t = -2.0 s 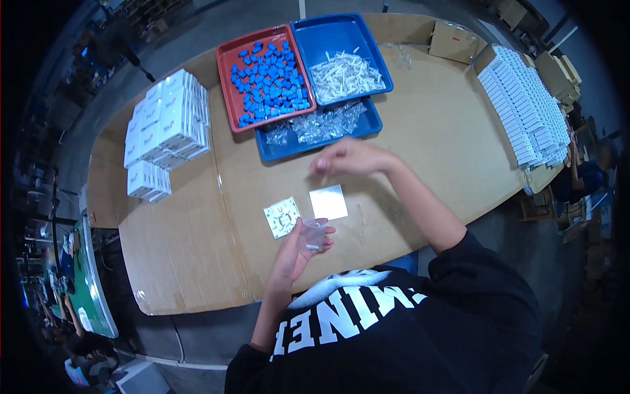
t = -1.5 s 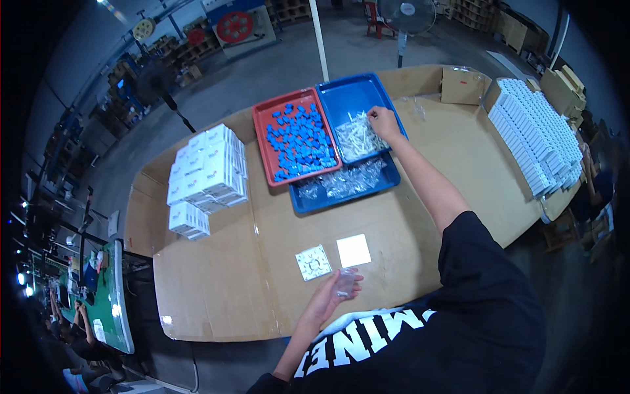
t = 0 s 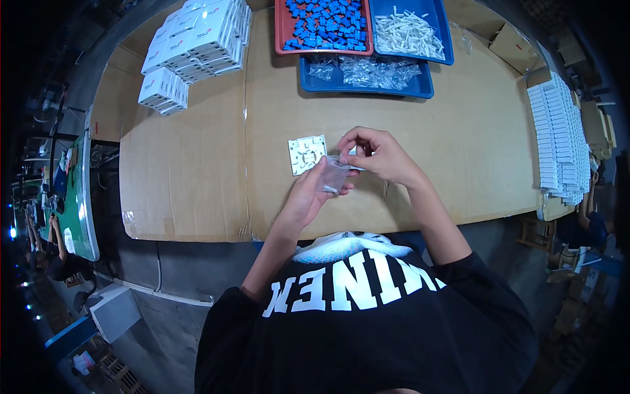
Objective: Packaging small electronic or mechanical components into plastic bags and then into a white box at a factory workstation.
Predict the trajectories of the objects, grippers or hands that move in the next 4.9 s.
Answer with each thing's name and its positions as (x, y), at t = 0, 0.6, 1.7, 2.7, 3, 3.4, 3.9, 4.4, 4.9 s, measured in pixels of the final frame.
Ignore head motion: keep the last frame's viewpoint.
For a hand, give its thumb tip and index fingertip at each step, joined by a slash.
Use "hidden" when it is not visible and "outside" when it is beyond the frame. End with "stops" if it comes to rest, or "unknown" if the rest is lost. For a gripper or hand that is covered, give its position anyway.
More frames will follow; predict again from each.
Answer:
small clear plastic bag: (334, 175) (340, 181) (337, 188) (336, 177) (342, 178) (336, 177) (336, 180) (332, 175) (332, 186)
small white wall plug: hidden hidden hidden (366, 142) (351, 162) hidden hidden hidden hidden
left hand: (321, 157)/(345, 160) (326, 160)/(352, 166) (328, 172)/(350, 177) (321, 159)/(349, 163) (331, 158)/(354, 164) (323, 160)/(346, 163) (328, 164)/(348, 164) (324, 164)/(339, 160) (322, 172)/(341, 170)
right hand: (346, 156)/(346, 151) (347, 163)/(340, 168) (399, 22)/(398, 17) (367, 140)/(364, 134) (356, 164)/(352, 158) (347, 154)/(341, 163) (333, 167)/(335, 183) (411, 41)/(411, 40) (419, 21)/(418, 23)

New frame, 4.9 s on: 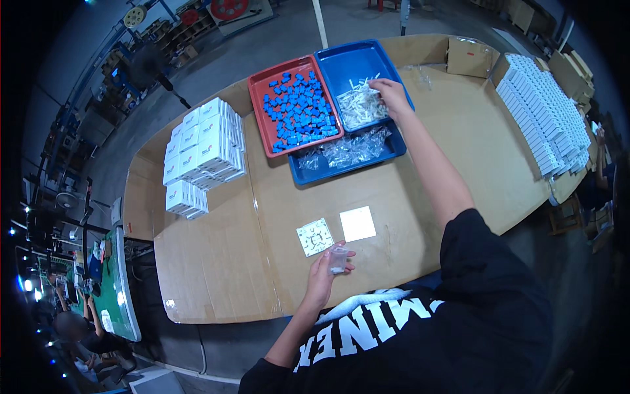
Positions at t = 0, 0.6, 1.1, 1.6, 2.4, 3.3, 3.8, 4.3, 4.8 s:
small clear plastic bag: (339, 259) (333, 239) (338, 247) (336, 252) (331, 235) (321, 245) (325, 247) stops
small white wall plug: (368, 83) (360, 203) (341, 233) hidden hidden hidden hidden hidden hidden
left hand: (326, 251)/(344, 244) (315, 231)/(338, 224) (324, 235)/(344, 231) (321, 239)/(342, 235) (317, 238)/(322, 232) (306, 242)/(310, 238) (309, 243)/(314, 237) (317, 244)/(319, 239) (319, 244)/(320, 239)
right hand: (370, 86)/(370, 87) (365, 195)/(362, 193) (346, 231)/(342, 229) (336, 244)/(343, 249) (334, 229)/(335, 218) (332, 233)/(327, 231) (331, 237)/(328, 233) (329, 238)/(326, 235) (329, 240)/(325, 237)

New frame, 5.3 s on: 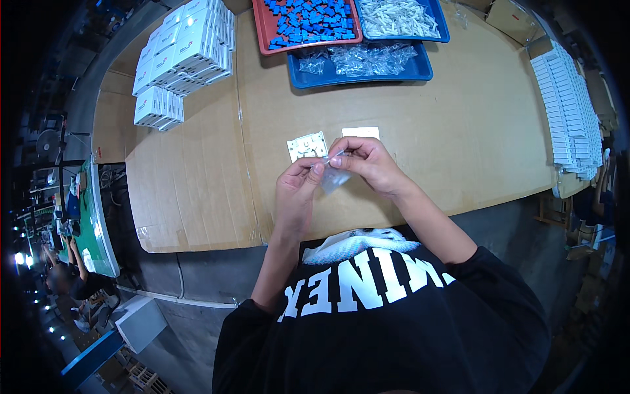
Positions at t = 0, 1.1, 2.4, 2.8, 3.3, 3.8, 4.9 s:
small clear plastic bag: (334, 173) (343, 162) (327, 160) (330, 157) (331, 157) (327, 159) (326, 166)
left hand: (319, 166)/(324, 161) (313, 160)/(327, 153) (320, 163)/(312, 148) (326, 166)/(308, 142) (327, 165)/(312, 145) (323, 163)/(309, 143) (313, 158)/(308, 157)
right hand: (334, 160)/(330, 160) (356, 144)/(342, 152) (336, 160)/(338, 155) (336, 159)/(337, 154) (334, 162)/(332, 153) (333, 157)/(331, 154) (331, 175)/(327, 155)

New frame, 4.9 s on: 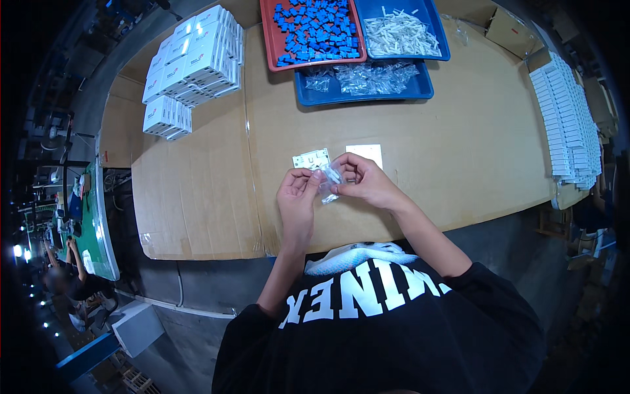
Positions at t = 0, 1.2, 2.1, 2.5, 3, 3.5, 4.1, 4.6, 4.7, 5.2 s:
small clear plastic bag: (329, 182) (330, 180) (330, 188) (329, 195) (330, 195) (331, 200) (313, 167) (318, 176) (318, 176) (321, 181)
left hand: (317, 174)/(312, 173) (320, 183)/(325, 180) (319, 183)/(331, 185) (327, 199)/(331, 192) (327, 198)/(332, 192) (327, 203)/(332, 200) (301, 171)/(298, 168) (307, 179)/(304, 175) (308, 180)/(306, 176) (316, 202)/(310, 185)
right hand: (334, 190)/(330, 171) (341, 174)/(340, 167) (344, 183)/(333, 181) (339, 193)/(335, 191) (341, 190)/(335, 189) (342, 195)/(336, 194) (328, 163)/(324, 159) (333, 172)/(329, 168) (334, 173)/(331, 169) (337, 178)/(334, 174)

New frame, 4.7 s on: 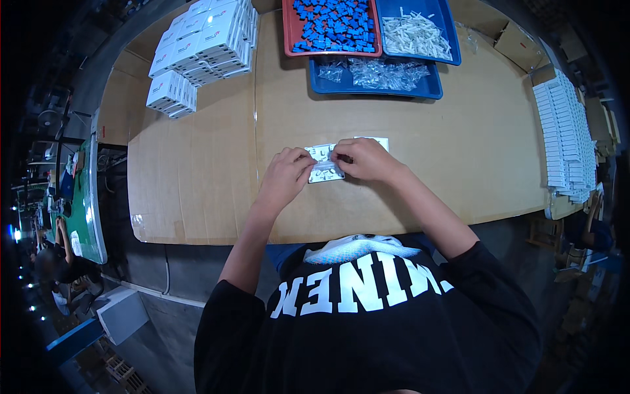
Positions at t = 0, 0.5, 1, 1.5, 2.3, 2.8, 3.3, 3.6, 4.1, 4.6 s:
small blue connector: hidden hidden hidden hidden hidden outside outside (337, 123) (316, 156) (316, 158)
left hand: (314, 168)/(312, 163) (320, 190)/(316, 172) (320, 191)/(317, 176) (323, 189)/(304, 153) (326, 190)/(306, 157) (325, 191)/(305, 158) (323, 194)/(304, 159) (323, 188)/(306, 151) stops
right hand: (340, 163)/(337, 158) (343, 168)/(340, 164) (344, 175)/(344, 170) (361, 130)/(358, 127) outside outside outside (343, 131)/(337, 111) (320, 163)/(315, 151) (321, 164)/(317, 154)

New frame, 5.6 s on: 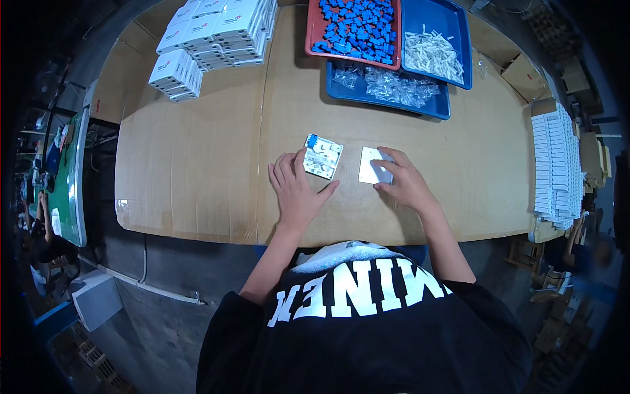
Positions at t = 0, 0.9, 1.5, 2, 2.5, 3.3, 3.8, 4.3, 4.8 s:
small clear plastic bag: (321, 159) (310, 173) (339, 187) (340, 189) (346, 184) (348, 182) stops
white square housing base: (322, 157) (312, 176) (339, 189) (341, 191) (347, 186) (345, 190) (352, 183) (359, 180) (356, 184)
white square lid: (377, 165) (370, 170) (401, 148) (398, 151) (403, 150) (358, 164) (418, 143) (406, 146) (364, 162)
small blue connector: (312, 142) (330, 185) (347, 206) (350, 209) (360, 202) (358, 207) (367, 199) (375, 192) (371, 196)
left hand: (329, 182)/(304, 151) (284, 160)/(324, 149) (322, 175)/(333, 166) (320, 176)/(336, 163) (329, 179)/(339, 163) (331, 181)/(336, 163) (325, 166)/(351, 153) (329, 160)/(368, 159) (328, 163)/(367, 165)
right hand: (381, 183)/(376, 165) (367, 187)/(371, 158) (406, 150)/(399, 131) (402, 152)/(394, 135) (419, 146)/(392, 127) (346, 179)/(351, 147) (442, 131)/(404, 115) (428, 134)/(392, 116) (365, 165)/(349, 150)

